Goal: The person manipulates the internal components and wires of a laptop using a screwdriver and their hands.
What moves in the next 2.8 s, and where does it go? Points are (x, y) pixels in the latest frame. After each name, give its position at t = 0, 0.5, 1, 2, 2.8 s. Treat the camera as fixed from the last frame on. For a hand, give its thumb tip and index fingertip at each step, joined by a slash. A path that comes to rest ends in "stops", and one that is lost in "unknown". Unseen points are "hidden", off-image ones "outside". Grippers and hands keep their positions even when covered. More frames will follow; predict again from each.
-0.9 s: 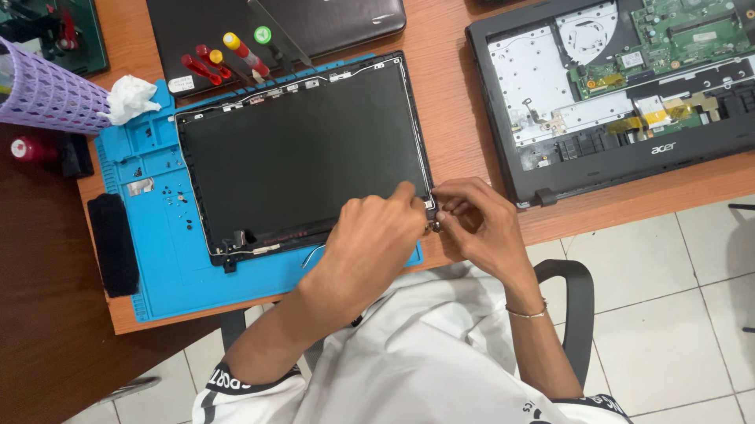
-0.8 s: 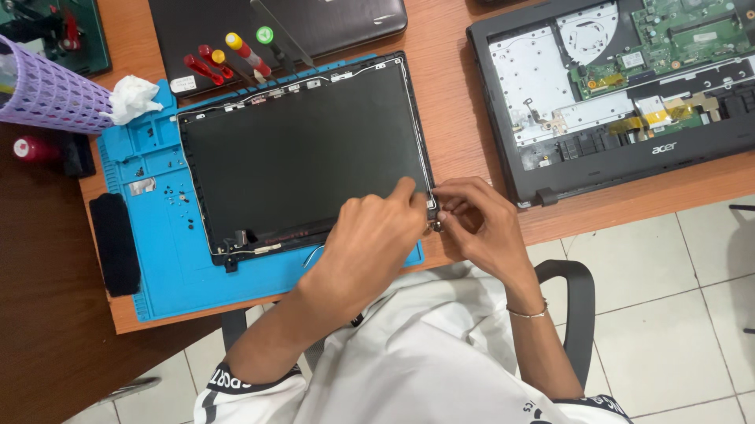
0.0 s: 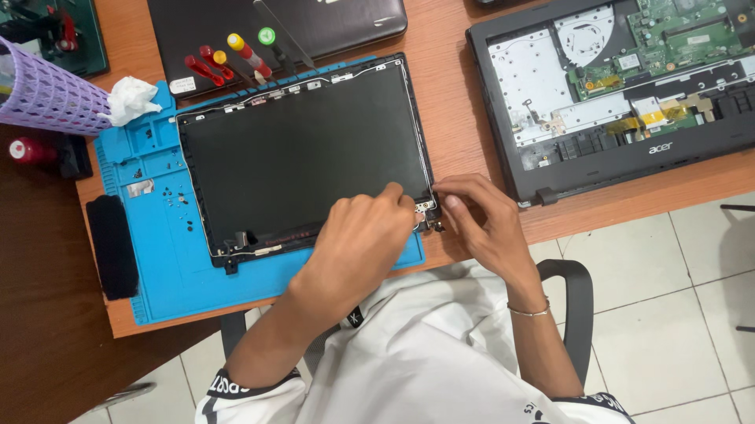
small lime-green screwdriver: hidden (314, 226) (145, 282) (136, 286) (243, 97)
left hand: (382, 230)/(388, 222) (308, 234)/(298, 230) (137, 295)/(140, 283) (130, 296)/(135, 288) (250, 107)/(233, 93)
right hand: (448, 197)/(438, 187) (401, 206)/(391, 189) (226, 266)/(196, 232) (203, 277)/(176, 247) (362, 130)/(364, 116)

